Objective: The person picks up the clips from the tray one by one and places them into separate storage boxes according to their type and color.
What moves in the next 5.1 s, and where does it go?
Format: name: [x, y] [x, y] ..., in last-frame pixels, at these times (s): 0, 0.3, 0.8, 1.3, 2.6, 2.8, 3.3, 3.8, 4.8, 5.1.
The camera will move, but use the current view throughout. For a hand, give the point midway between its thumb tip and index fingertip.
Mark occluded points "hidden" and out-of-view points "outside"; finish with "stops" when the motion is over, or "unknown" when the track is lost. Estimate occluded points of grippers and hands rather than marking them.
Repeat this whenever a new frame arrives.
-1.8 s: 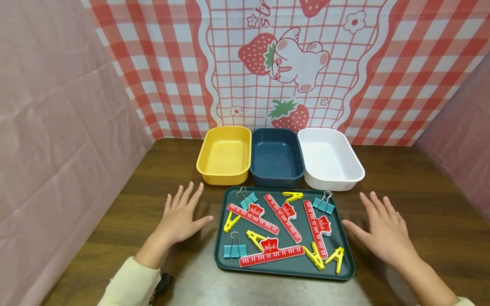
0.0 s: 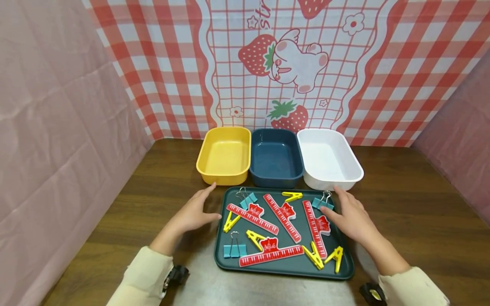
teal binder clip: [322, 204] [322, 204] [322, 204] [322, 204] [326, 202] [326, 202] [321, 201] [314, 198] [301, 185] [299, 183]
right hand: [331, 196] [330, 193] [328, 191] [329, 196] [332, 188] [333, 188] [327, 186] [321, 183] [308, 172] [307, 171]

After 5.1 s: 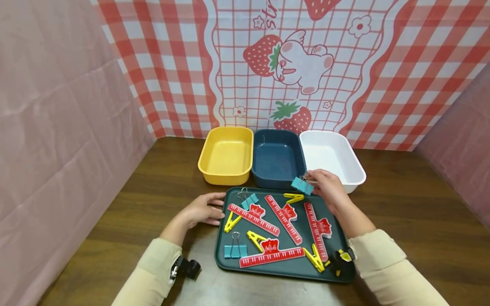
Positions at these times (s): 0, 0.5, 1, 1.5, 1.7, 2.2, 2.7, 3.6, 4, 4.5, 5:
teal binder clip: [302, 185] [294, 182] [285, 178] [278, 172] [276, 171] [268, 169] [261, 168] [244, 165] [239, 165] [234, 164] [230, 169]
right hand: [310, 173] [302, 170] [293, 165] [287, 160] [284, 159] [276, 158] [270, 157] [254, 154] [247, 153] [240, 154] [239, 151]

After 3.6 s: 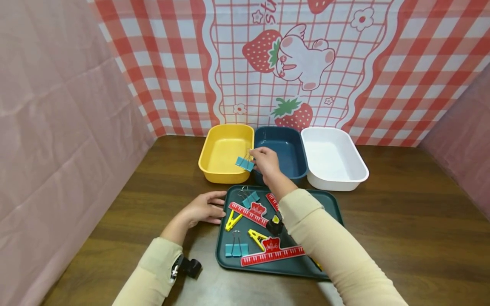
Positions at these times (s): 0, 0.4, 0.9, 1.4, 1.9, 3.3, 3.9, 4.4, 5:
teal binder clip: [245, 163] [239, 164] [234, 163] [230, 168] [222, 170] stops
right hand: [255, 152] [247, 152] [240, 152] [240, 149] [244, 150] [255, 162] [256, 173] [254, 181] [250, 188]

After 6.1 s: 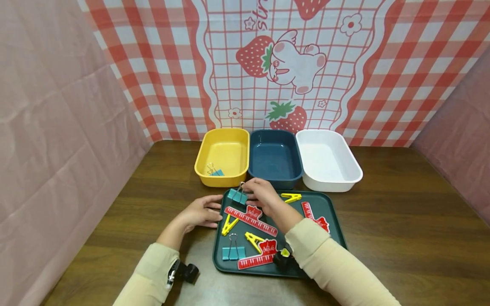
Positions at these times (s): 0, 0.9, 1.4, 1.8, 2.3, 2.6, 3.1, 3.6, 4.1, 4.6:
teal binder clip: [237, 196] [234, 190] [232, 185] [231, 177] [230, 171] [230, 168] [230, 165] [233, 172] stops
right hand: [248, 186] [244, 179] [242, 175] [242, 168] [242, 162] [243, 160] [244, 157] [243, 153] [244, 156] [245, 161]

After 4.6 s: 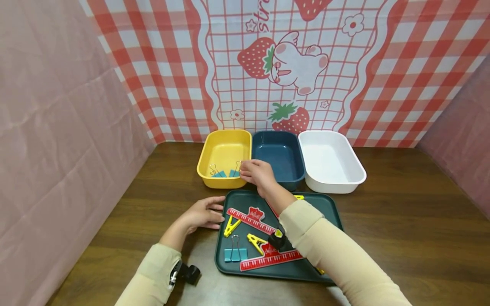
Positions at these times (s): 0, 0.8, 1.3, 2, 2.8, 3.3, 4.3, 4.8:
teal binder clip: [236, 254] [236, 254] [236, 254] [236, 254] [235, 257] [234, 249] [234, 225] [235, 210]
right hand: [247, 162] [247, 177] [245, 188] [240, 213] [237, 233] [236, 233] [241, 209] [245, 197]

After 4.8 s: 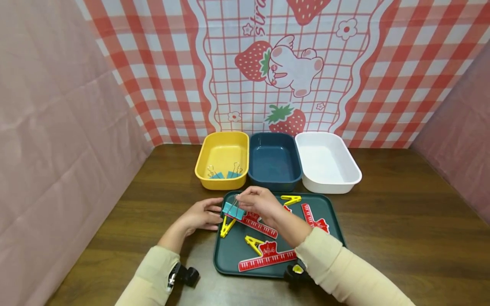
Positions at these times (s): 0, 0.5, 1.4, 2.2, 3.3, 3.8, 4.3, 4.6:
teal binder clip: [234, 211] [233, 202] [230, 183] [230, 173] stops
right hand: [243, 197] [242, 188] [241, 171] [241, 161] [240, 157] [245, 157] [250, 162] [252, 163]

